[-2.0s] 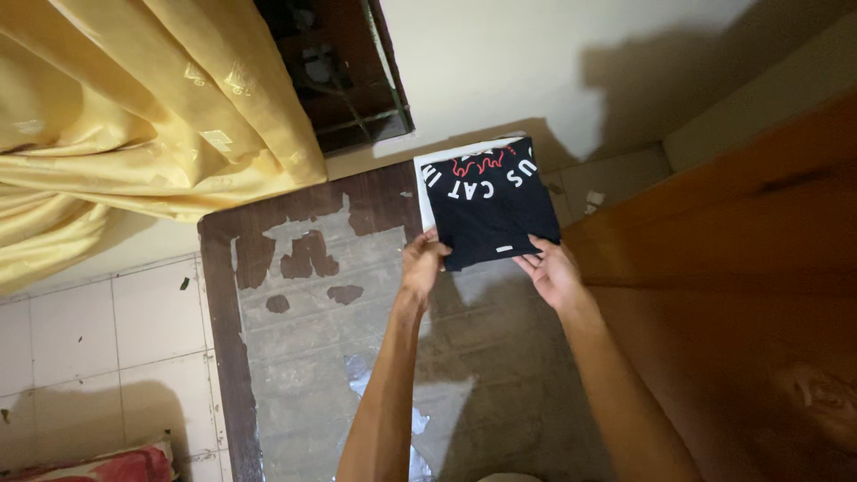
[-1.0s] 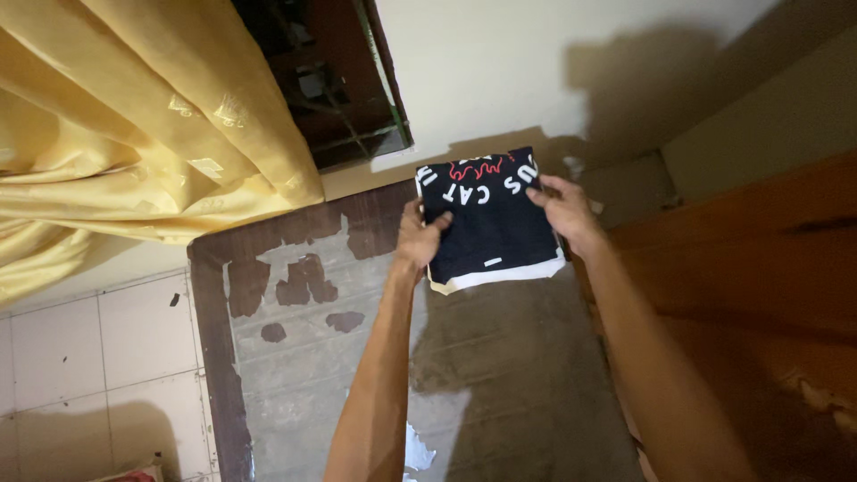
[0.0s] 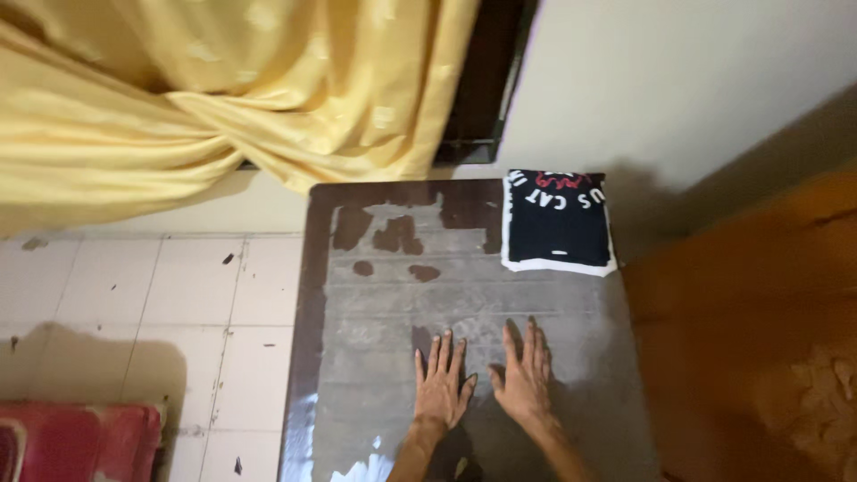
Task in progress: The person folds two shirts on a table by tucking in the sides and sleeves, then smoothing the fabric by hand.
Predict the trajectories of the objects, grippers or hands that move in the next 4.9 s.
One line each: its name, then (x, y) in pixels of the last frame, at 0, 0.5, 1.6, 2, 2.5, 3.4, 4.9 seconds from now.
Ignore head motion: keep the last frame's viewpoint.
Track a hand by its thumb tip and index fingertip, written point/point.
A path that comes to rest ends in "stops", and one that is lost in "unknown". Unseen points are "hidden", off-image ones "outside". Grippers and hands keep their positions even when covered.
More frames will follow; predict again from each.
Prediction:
left hand: (474, 377)/(459, 338) outside/(346, 457) outside outside outside outside outside
right hand: (490, 368)/(510, 324) outside/(403, 430) outside outside outside outside outside

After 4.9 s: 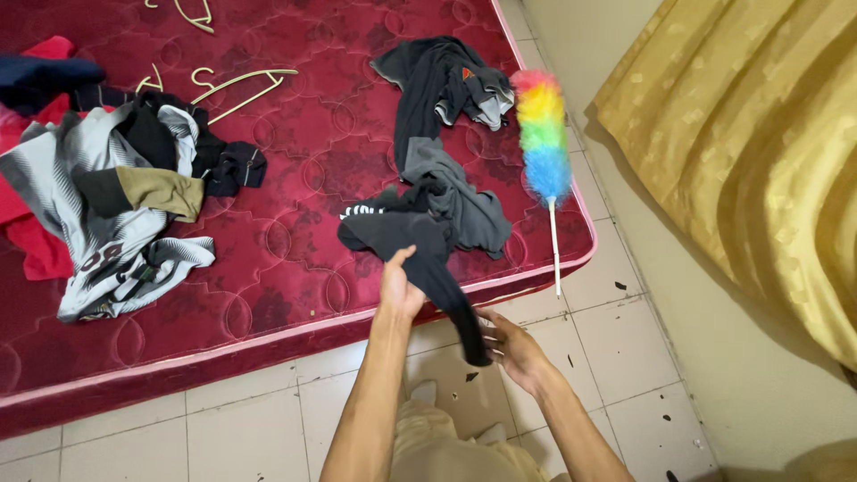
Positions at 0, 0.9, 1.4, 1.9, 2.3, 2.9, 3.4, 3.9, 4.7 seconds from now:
dark POINT BLANK T-shirt: (415, 254) (490, 348) (565, 463) outside outside outside outside outside outside
left hand: (412, 247)/(419, 235) (401, 314)/(460, 329) (548, 430)/(558, 398) outside outside outside outside outside outside
right hand: (495, 314)/(473, 311) (522, 336)/(493, 330) (561, 481)/(557, 439) outside outside outside outside outside outside

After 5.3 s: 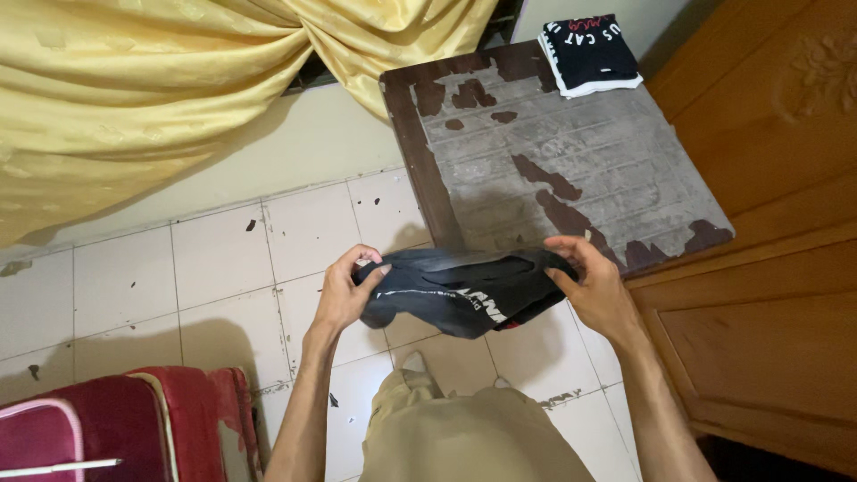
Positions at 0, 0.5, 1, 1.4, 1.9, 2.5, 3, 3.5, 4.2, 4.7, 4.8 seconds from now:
dark POINT BLANK T-shirt: (462, 291) (546, 296) (599, 304) (630, 313) (657, 280) (662, 216) (657, 160) (601, 144) (561, 111) (556, 137) (551, 141)
left hand: (385, 270)/(376, 261) (448, 270)/(439, 271) (553, 317)/(548, 330) (582, 295)/(575, 303) (575, 224)/(572, 234) (572, 178)/(571, 183) (537, 105)/(526, 109) (489, 81)/(485, 86) (473, 76)/(445, 42) (476, 176)/(450, 170) (484, 194)/(460, 188)
right hand: (552, 272)/(549, 245) (626, 285)/(624, 273) (691, 260)/(692, 247) (737, 254)/(723, 254) (759, 244)/(736, 262) (788, 154)/(792, 141) (789, 64)/(778, 57) (662, 46)/(668, 39) (575, 35)/outside (627, 116)/(634, 110) (633, 141)/(647, 132)

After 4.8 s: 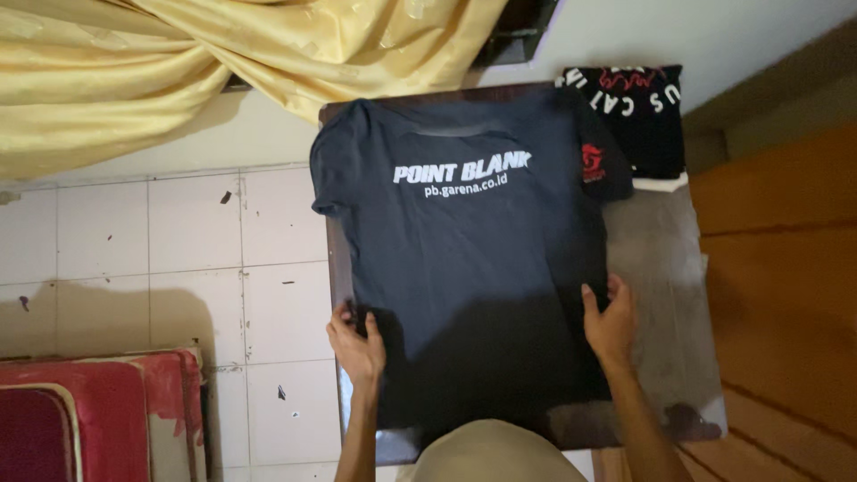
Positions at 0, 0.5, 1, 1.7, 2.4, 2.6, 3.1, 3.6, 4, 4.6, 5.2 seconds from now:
dark POINT BLANK T-shirt: (475, 261) (469, 259) (466, 285) (466, 303) (473, 283) (473, 285) (470, 285) (482, 284) (489, 262) (503, 238) (497, 247)
left hand: (369, 315)/(341, 302) (378, 362)/(364, 363) (347, 384)/(341, 388) (335, 346)/(322, 337) (345, 237)/(342, 243) (337, 234)/(330, 236) (281, 228)/(279, 217) (348, 206)/(324, 195) (457, 190)/(454, 171) (447, 134)/(445, 87) (414, 129)/(412, 111)
right hand: (585, 286)/(613, 273) (583, 333)/(606, 336) (611, 366)/(630, 373) (605, 337)/(623, 338) (573, 231)/(593, 224) (574, 225)/(591, 223) (602, 188)/(622, 191) (650, 154)/(666, 154) (678, 109)/(690, 110) (600, 111)/(612, 82) (570, 102)/(572, 96)

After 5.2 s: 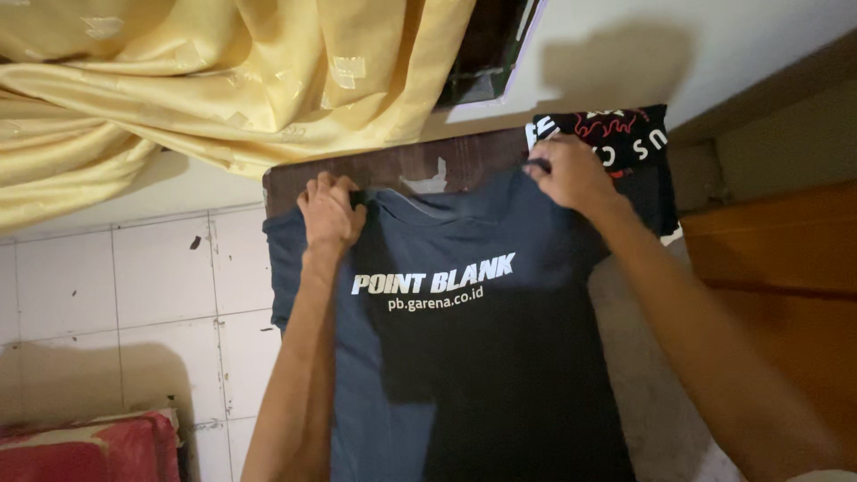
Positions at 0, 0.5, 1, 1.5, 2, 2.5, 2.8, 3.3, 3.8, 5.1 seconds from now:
dark POINT BLANK T-shirt: (455, 341) (448, 329) (448, 332) (437, 332) (431, 337) (405, 348) (398, 352) (345, 358) (391, 353) (431, 344)
left hand: (358, 210)/(354, 190) (336, 201)/(331, 180) (307, 194)/(282, 183) (226, 259)/(235, 270) (250, 287)/(294, 298) (173, 311)/(184, 293) (180, 303)/(155, 275) (145, 273)/(101, 237) (247, 343)/(204, 313) (329, 379)/(323, 371)
right hand: (528, 175)/(530, 167) (511, 170)/(510, 147) (478, 180)/(482, 171) (344, 235)/(345, 199) (276, 260)/(276, 217) (277, 256)/(283, 212) (271, 273)/(265, 226) (218, 280)/(241, 232) (305, 238)/(318, 242) (399, 191)/(424, 184)

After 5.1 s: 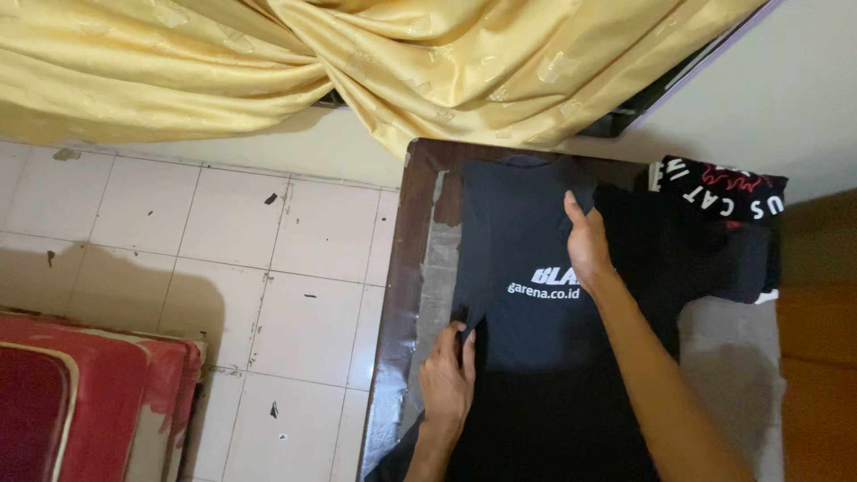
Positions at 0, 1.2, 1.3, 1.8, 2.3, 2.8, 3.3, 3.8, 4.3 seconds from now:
dark POINT BLANK T-shirt: (565, 332) (604, 328) (600, 327) (598, 317) (586, 325) (581, 354) (568, 383) stops
left hand: (468, 335)/(460, 327) (542, 251)/(531, 228) (543, 230)/(526, 200) (542, 201)/(518, 166) (504, 284)/(481, 260) (456, 410)/(441, 392) (436, 454)/(423, 433) outside outside
right hand: (571, 192)/(580, 193) (637, 218)/(619, 213) (642, 220)/(624, 214) (648, 230)/(629, 235) (636, 251)/(656, 240) (617, 358)/(630, 339) (552, 446)/(556, 428) (529, 469)/(524, 453) (527, 474)/(531, 465)

